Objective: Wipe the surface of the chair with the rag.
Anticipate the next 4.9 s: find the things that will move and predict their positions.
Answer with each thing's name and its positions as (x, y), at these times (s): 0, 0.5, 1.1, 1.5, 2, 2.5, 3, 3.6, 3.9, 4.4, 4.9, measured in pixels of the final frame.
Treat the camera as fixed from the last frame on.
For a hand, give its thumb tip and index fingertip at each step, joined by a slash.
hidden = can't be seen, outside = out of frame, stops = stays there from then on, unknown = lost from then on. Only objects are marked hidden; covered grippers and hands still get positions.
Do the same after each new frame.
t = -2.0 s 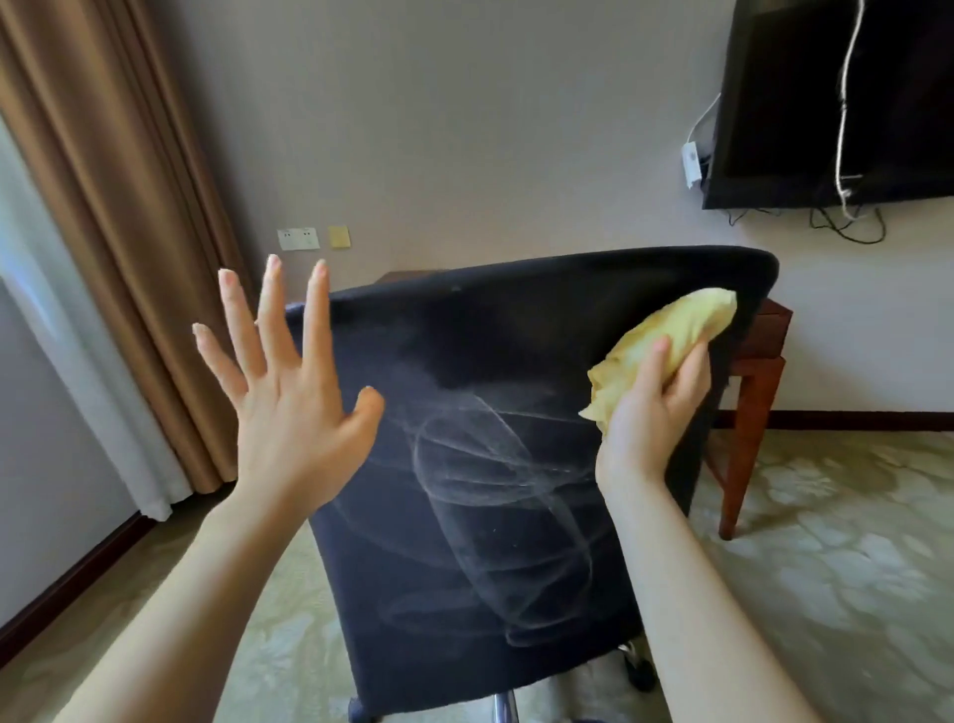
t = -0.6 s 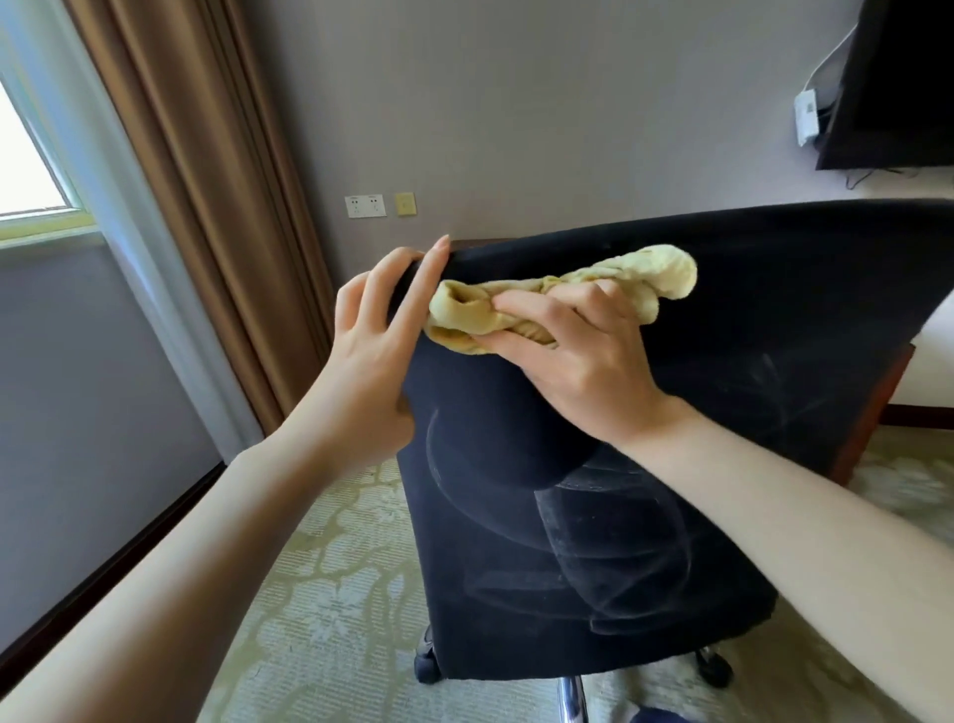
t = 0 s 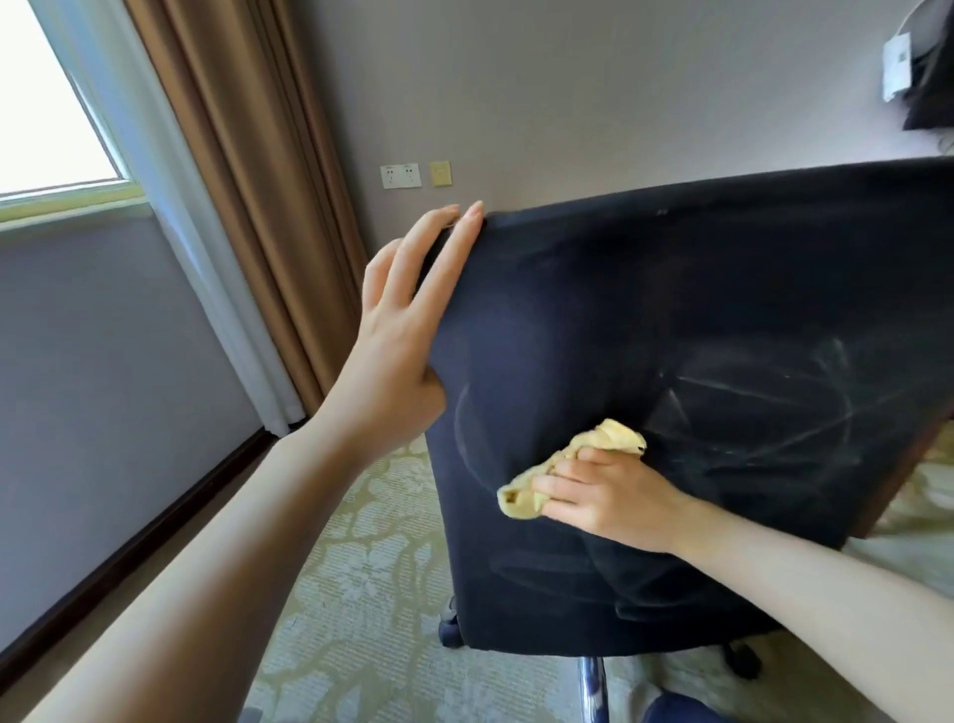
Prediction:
yellow rag: (571, 462) (523, 289) (506, 387) (562, 497) (701, 303) (688, 410) (706, 478) (740, 269) (619, 407) (735, 457) (757, 313)
black office chair: (663, 417) (650, 428) (613, 405) (638, 408) (656, 424) (667, 395) (649, 382) (647, 397) (639, 381) (630, 395) (628, 391)
left hand: (417, 358)/(467, 212) (397, 483)/(420, 354) (405, 485)/(422, 365) (412, 473)/(413, 357) (441, 450)/(402, 349) (575, 506)/(507, 411) (577, 510)/(516, 416) (541, 493)/(488, 405) (523, 482)/(469, 399) (560, 471)/(498, 388) (569, 482)/(514, 389)
right hand: (566, 477)/(558, 495) (495, 322)/(478, 339) (446, 411)/(444, 387) (592, 525)/(579, 530) (644, 340)/(624, 348) (631, 428)/(633, 406) (687, 494)/(684, 511) (639, 286)/(674, 250) (584, 416)/(577, 427) (705, 471)/(693, 484) (710, 306)/(677, 317)

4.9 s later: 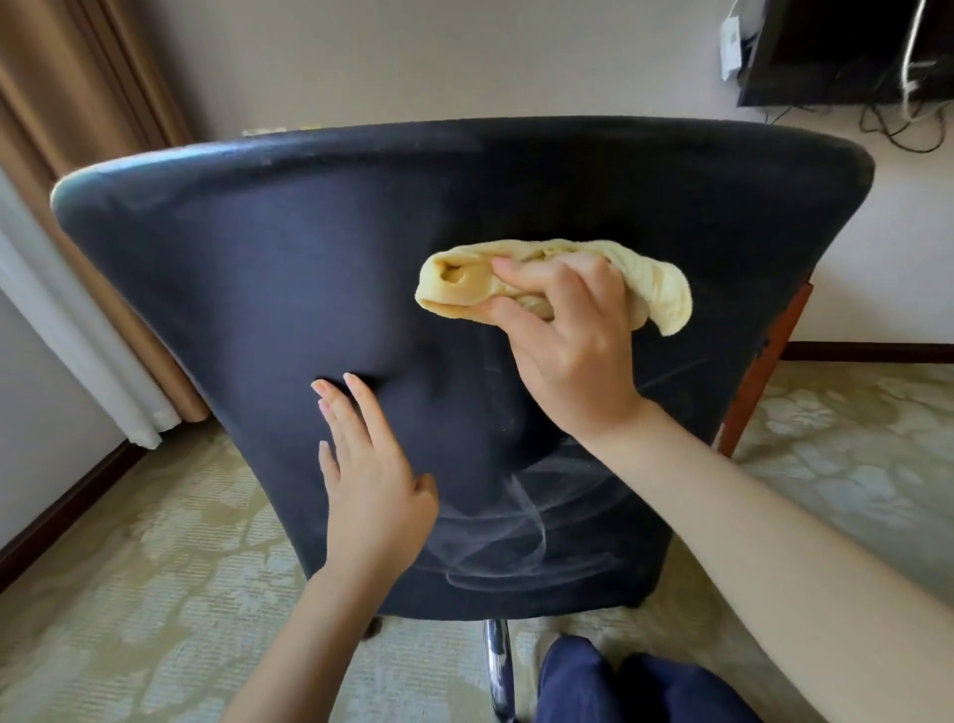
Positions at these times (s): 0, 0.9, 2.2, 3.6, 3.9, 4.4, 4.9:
yellow rag: (553, 276) (605, 417) (589, 443) (671, 442) (758, 267) (656, 355) (637, 468)
black office chair: (477, 365) (476, 371) (457, 370) (452, 385) (445, 386) (457, 374) (465, 391)
left hand: (417, 465)/(344, 374) (398, 467)/(335, 380) (388, 462)/(337, 356) (434, 454)/(389, 348) (446, 450)/(388, 344) (449, 458)/(393, 345) (478, 446)/(426, 342)
right hand: (505, 270)/(483, 284) (580, 437)/(572, 448) (564, 461)/(554, 468) (644, 461)/(622, 463) (660, 291)/(657, 277) (581, 372)/(581, 360) (650, 508)/(628, 509)

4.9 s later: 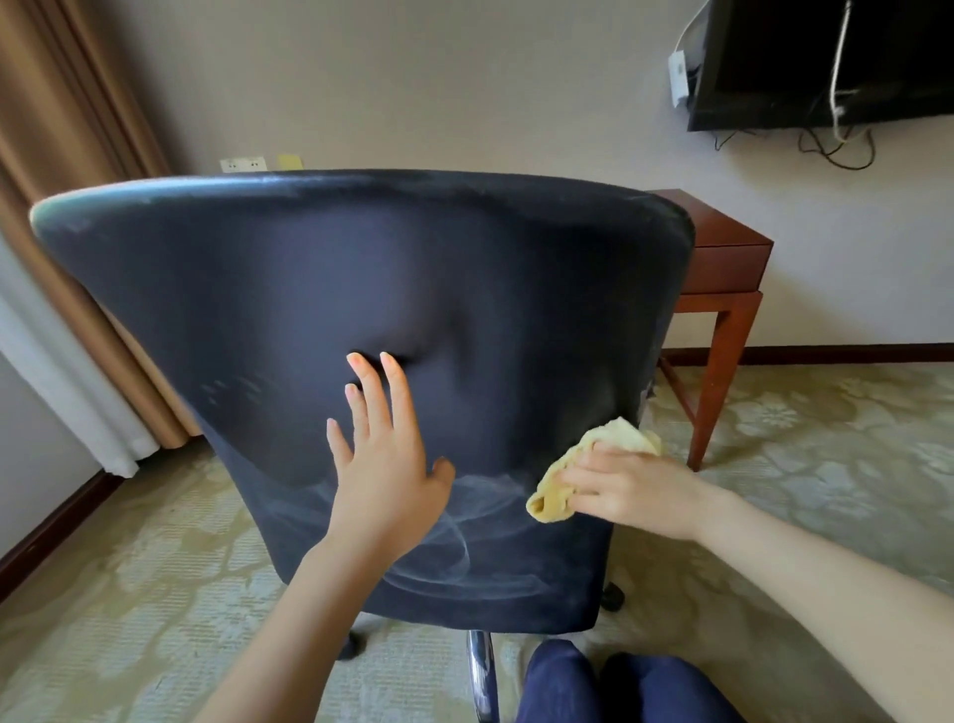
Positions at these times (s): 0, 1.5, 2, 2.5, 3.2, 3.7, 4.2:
yellow rag: (590, 462) (349, 168) (588, 163) (700, 313) (721, 178) (613, 318) (599, 470)
black office chair: (425, 395) (414, 411) (432, 412) (440, 405) (428, 400) (437, 399) (434, 377)
left hand: (439, 446)/(387, 352) (278, 299)/(207, 162) (273, 330)/(217, 179) (306, 329)/(263, 177) (320, 328)/(269, 175) (375, 363)/(295, 214) (398, 461)/(370, 356)
right hand: (604, 499)/(582, 500) (297, 177)/(271, 126) (576, 188)/(543, 132) (734, 270)/(738, 255) (673, 229)/(708, 151) (591, 349)/(566, 316) (627, 522)/(586, 502)

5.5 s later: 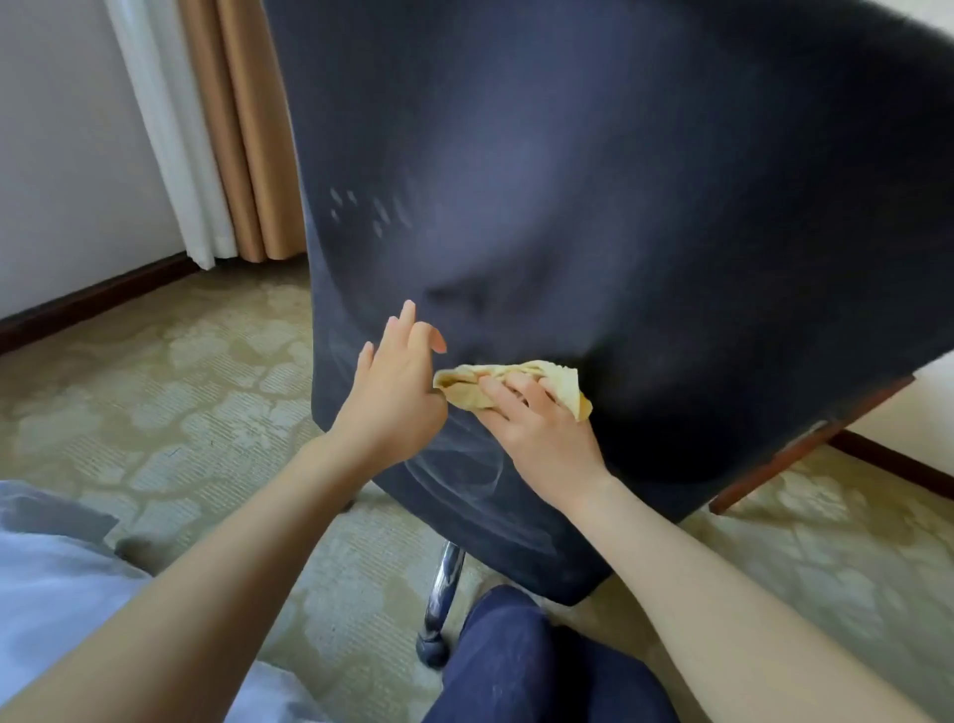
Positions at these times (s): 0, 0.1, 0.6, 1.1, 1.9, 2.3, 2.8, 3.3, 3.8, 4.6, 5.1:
yellow rag: (514, 386) (529, 426) (668, 451) (619, 325) (691, 479) (796, 416) (677, 512) (669, 491) (552, 315) (590, 496) (569, 397)
black office chair: (574, 253) (567, 264) (563, 271) (553, 293) (561, 315) (567, 303) (566, 322) (568, 314) (547, 317) (551, 323) (564, 320)
left hand: (418, 387)/(441, 341) (435, 396)/(447, 310) (463, 413)/(453, 300) (461, 420)/(452, 310) (467, 421)/(448, 313) (462, 420)/(446, 313) (467, 419)/(445, 311) (464, 426)/(451, 312) (413, 418)/(433, 320) (416, 440)/(423, 341) (376, 457)/(381, 359)
right hand: (510, 420)/(480, 400) (534, 479)/(507, 450) (671, 474)/(637, 472) (589, 334)/(556, 329) (677, 485)/(649, 481) (763, 408)/(739, 396) (655, 521)/(663, 507) (678, 490)/(645, 485) (530, 305)/(512, 311) (591, 522)/(585, 527) (549, 393)/(534, 407)

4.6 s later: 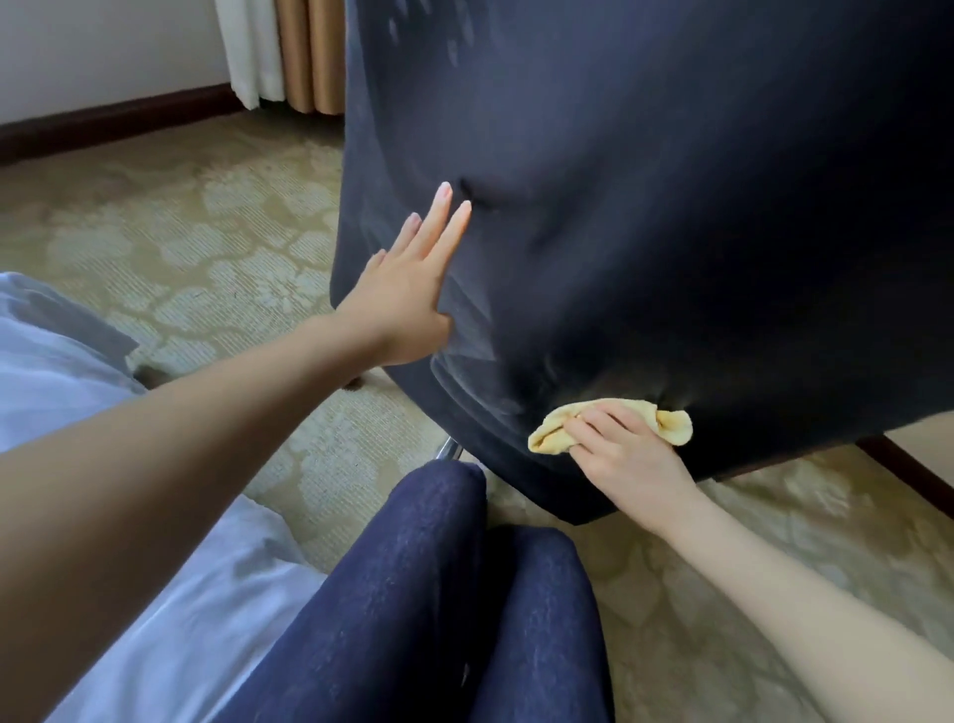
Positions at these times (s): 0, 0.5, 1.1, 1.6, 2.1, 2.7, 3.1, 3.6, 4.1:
yellow rag: (608, 423) (625, 300) (530, 345) (682, 426) (501, 158) (437, 269) (537, 370) (604, 260) (464, 13)
black office chair: (626, 209) (639, 201) (647, 194) (682, 198) (587, 166) (533, 195) (560, 193) (612, 127) (601, 132)
left hand: (433, 317)/(463, 200) (384, 323)/(410, 208) (433, 297)/(466, 178) (454, 359)/(496, 255) (379, 341)/(378, 247) (363, 332)/(352, 244) (402, 303)/(400, 197) (396, 180)/(347, 37) (355, 212)/(357, 52)
right hand: (602, 450)/(594, 453) (603, 290)/(579, 305) (507, 392)/(489, 364) (661, 436)/(661, 448) (458, 159)/(439, 167) (402, 282)/(406, 299) (504, 355)/(518, 386) (552, 257)/(535, 270) outside/(376, 14)

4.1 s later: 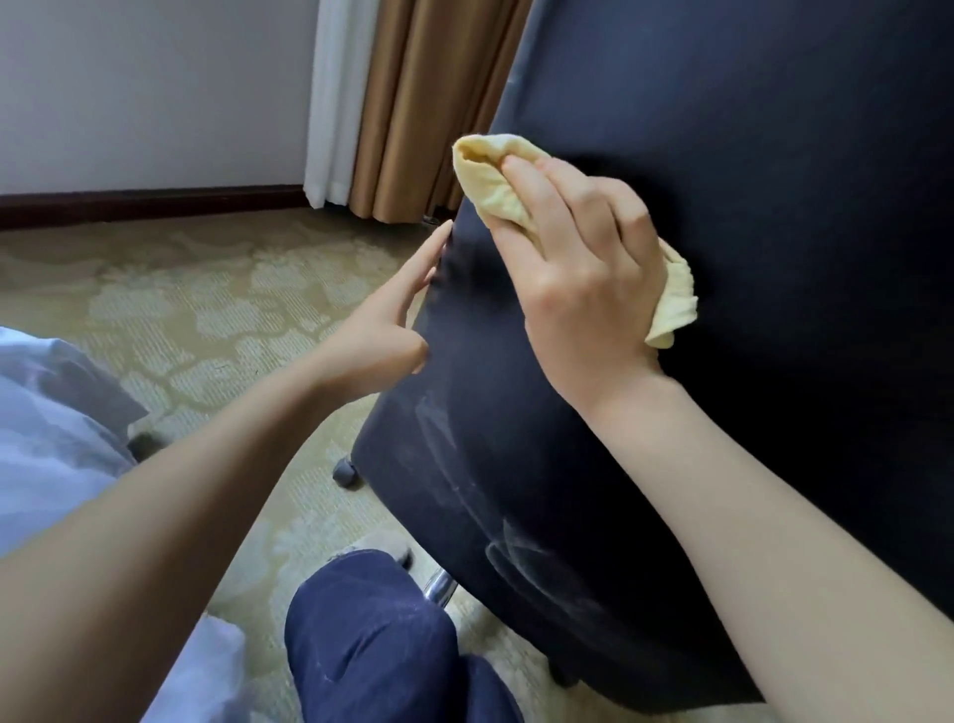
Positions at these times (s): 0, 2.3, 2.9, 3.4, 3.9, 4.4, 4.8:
yellow rag: (574, 231) (443, 380) (574, 559) (615, 613) (523, 667) (559, 678) (654, 710)
black office chair: (693, 350) (588, 385) (649, 381) (752, 412) stops
left hand: (420, 360)/(453, 224) (370, 419)/(370, 348) (353, 469)/(376, 390) (572, 640)/(558, 558) (538, 639)/(528, 640) (459, 580)/(474, 532) outside/(645, 662)
right hand: (497, 199)/(491, 216) (411, 390)/(396, 400) (564, 596)/(576, 600) (606, 597)/(576, 556) (609, 611)/(566, 574) (641, 662)/(659, 622) (657, 683)/(711, 622)

